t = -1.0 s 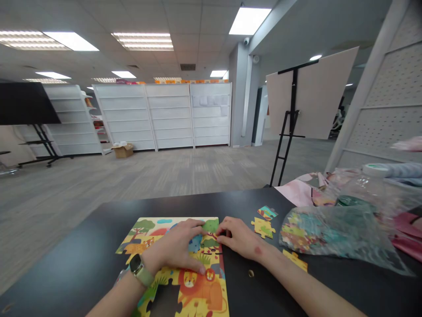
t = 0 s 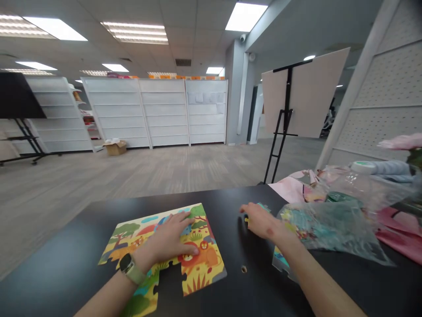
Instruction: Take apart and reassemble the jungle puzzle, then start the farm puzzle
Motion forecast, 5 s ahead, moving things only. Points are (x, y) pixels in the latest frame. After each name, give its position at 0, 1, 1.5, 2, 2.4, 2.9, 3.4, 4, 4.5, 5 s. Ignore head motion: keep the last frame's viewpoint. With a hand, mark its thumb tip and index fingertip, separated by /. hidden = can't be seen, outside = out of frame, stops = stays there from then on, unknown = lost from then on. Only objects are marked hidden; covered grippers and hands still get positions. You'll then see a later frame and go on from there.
jungle animal jigsaw puzzle: (165, 250) (177, 246) (179, 238) (180, 238) (179, 238) (181, 237) (180, 238) (184, 237) (184, 237) (194, 227)
yellow and green puzzle piece: (249, 221) (236, 222) (202, 239) (189, 250) (189, 253) (192, 254) (189, 251) stops
teal corner puzzle piece: (264, 208) (264, 208) (264, 208) (264, 208) (264, 208) (264, 208) (252, 211) (244, 212) (240, 205) (176, 281)
left hand: (198, 255)/(196, 222) (172, 240)/(180, 218) (182, 229)/(182, 212) (184, 229)/(184, 213) (189, 233)/(191, 219) (194, 246)/(195, 223) (196, 250)/(200, 240) (169, 207)/(172, 202) (155, 243)/(166, 219) (175, 241)/(176, 215)
right hand: (253, 221)/(240, 215) (233, 218)/(233, 212) (208, 236)/(205, 220) (199, 245)/(198, 235) (201, 249)/(196, 245) (205, 241)/(198, 240) (256, 206)/(254, 194) (242, 215)/(241, 207) (243, 205)/(238, 203) (181, 278)/(172, 285)

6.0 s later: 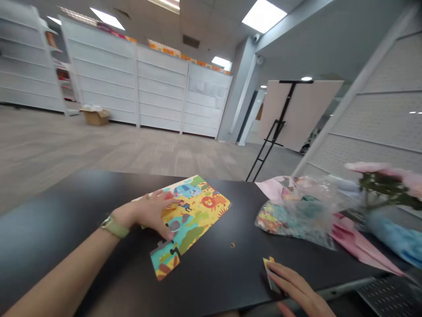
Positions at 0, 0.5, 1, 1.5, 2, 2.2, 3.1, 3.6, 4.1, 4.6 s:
jungle animal jigsaw puzzle: (185, 211) (187, 212) (190, 212) (191, 210) (191, 210) (191, 210) (186, 215) (185, 222) (197, 226) (168, 212)
teal corner puzzle piece: (165, 260) (153, 258) (153, 258) (153, 258) (153, 258) (153, 258) (153, 258) (153, 258) (153, 258) hidden
yellow and teal edge puzzle piece: (272, 274) (238, 264) (196, 252) (143, 236) (138, 240) (139, 239) (164, 226) (164, 226) hidden hidden
left hand: (171, 239)/(181, 202) (170, 251)/(187, 204) (176, 196)/(176, 192) (174, 192)/(175, 191) (174, 194)/(176, 195) (173, 195)/(176, 196) (161, 233)/(175, 197) (170, 196)/(168, 187) (199, 220)/(197, 202) (177, 214)/(172, 197)

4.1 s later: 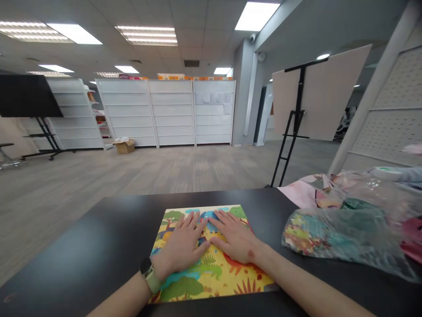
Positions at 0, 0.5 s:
jungle animal jigsaw puzzle: (208, 249) (177, 234)
left hand: (209, 242)/(208, 221) (187, 236)/(182, 217)
right hand: (210, 241)/(208, 220) (229, 216)/(222, 211)

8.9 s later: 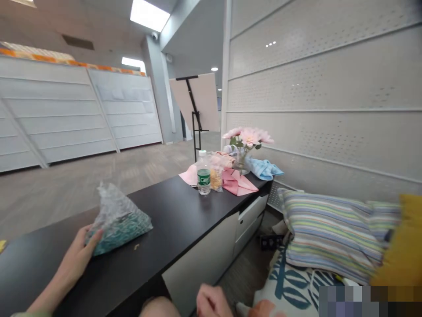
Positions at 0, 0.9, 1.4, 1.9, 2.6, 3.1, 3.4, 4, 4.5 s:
clear plastic puzzle bag: (119, 222) (141, 229) (116, 220) (100, 208) (105, 217) (113, 215) (115, 210) (145, 173) (174, 180)
pile of farm puzzle pieces: (120, 232) (139, 239) (118, 229) (101, 215) (112, 219) (121, 222) (123, 218) (135, 226) (135, 226)
left hand: (107, 228)/(104, 225) (91, 213)/(87, 213) (104, 244)/(99, 212) (77, 226)/(73, 209) (89, 228)/(99, 214) (77, 222)/(89, 209) (93, 229)/(92, 210) (113, 254)/(117, 224) (115, 248)/(121, 224)
right hand: (192, 277)/(192, 280) (140, 189)/(141, 191) (102, 225)/(107, 213) (99, 221)/(103, 208) (101, 215)/(104, 204) (92, 207)/(96, 198) (82, 199)/(98, 193) (120, 160)/(132, 162) (170, 211)/(161, 193)

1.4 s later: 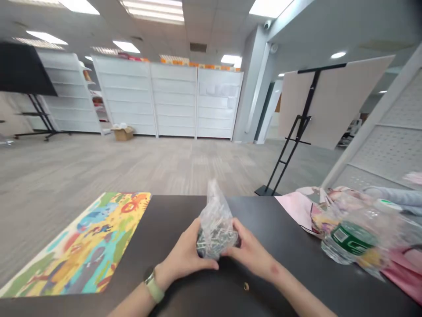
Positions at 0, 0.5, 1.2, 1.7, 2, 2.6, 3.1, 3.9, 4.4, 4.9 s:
clear plastic puzzle bag: (216, 227) (207, 207) (212, 221) (221, 226) (227, 225) (275, 201) (292, 216) (292, 218) (292, 218) (294, 213)
pile of farm puzzle pieces: (216, 239) (206, 215) (214, 224) (222, 235) (227, 233) (226, 240) (226, 241) (215, 246) (221, 249) (219, 246)
left hand: (219, 266)/(211, 216) (204, 231)/(195, 202) (208, 236)/(208, 215) (201, 222)/(202, 205) (213, 241)/(206, 210) (217, 275)/(220, 237) (219, 269)/(227, 241) (210, 250)/(216, 233) (198, 241)/(200, 242) (200, 244)/(207, 240)
right hand: (223, 244)/(223, 226) (220, 235)/(214, 213) (231, 238)/(219, 212) (219, 218)/(216, 204) (217, 208)/(223, 203) (268, 181)/(269, 183) (286, 264)/(271, 226) (220, 245)/(223, 222) (239, 282)/(221, 253) (306, 238)/(300, 236)

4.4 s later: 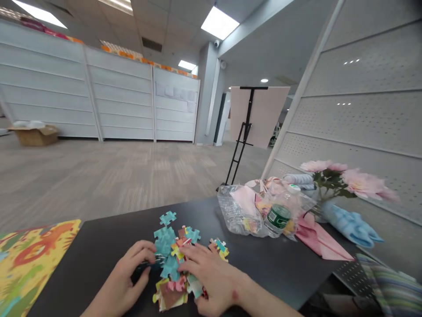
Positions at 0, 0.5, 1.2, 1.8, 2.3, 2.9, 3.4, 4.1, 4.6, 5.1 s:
pile of farm puzzle pieces: (181, 262) (176, 263) (173, 263) (177, 258) (173, 261) (173, 261) (169, 256) (171, 259) (167, 260) (167, 260)
yellow and pink farm puzzle piece: hidden hidden hidden (191, 227) (200, 213) (207, 219) stops
brown and white farm puzzle piece: hidden hidden hidden hidden (138, 277) (145, 269) (133, 255) (110, 252) stops
red and yellow farm puzzle piece: hidden hidden hidden hidden hidden hidden (153, 267) (151, 271) (148, 258) (150, 261)
left hand: (150, 266)/(153, 267) (152, 269)/(162, 261) (148, 266)/(158, 254) (155, 265)/(161, 239) (152, 257)/(154, 252) (151, 284)/(161, 254) (143, 241)/(147, 235) (151, 286)/(162, 255) (147, 250)/(152, 253) (147, 270)/(153, 248)
right hand: (198, 294)/(178, 270) (251, 226)/(247, 225) (241, 190)/(244, 195) (218, 226)/(214, 219) (199, 217)/(202, 216) (186, 268)/(177, 264) (181, 272)/(176, 265) (196, 255)/(180, 253) (187, 251)/(182, 256) (192, 235)/(184, 235)

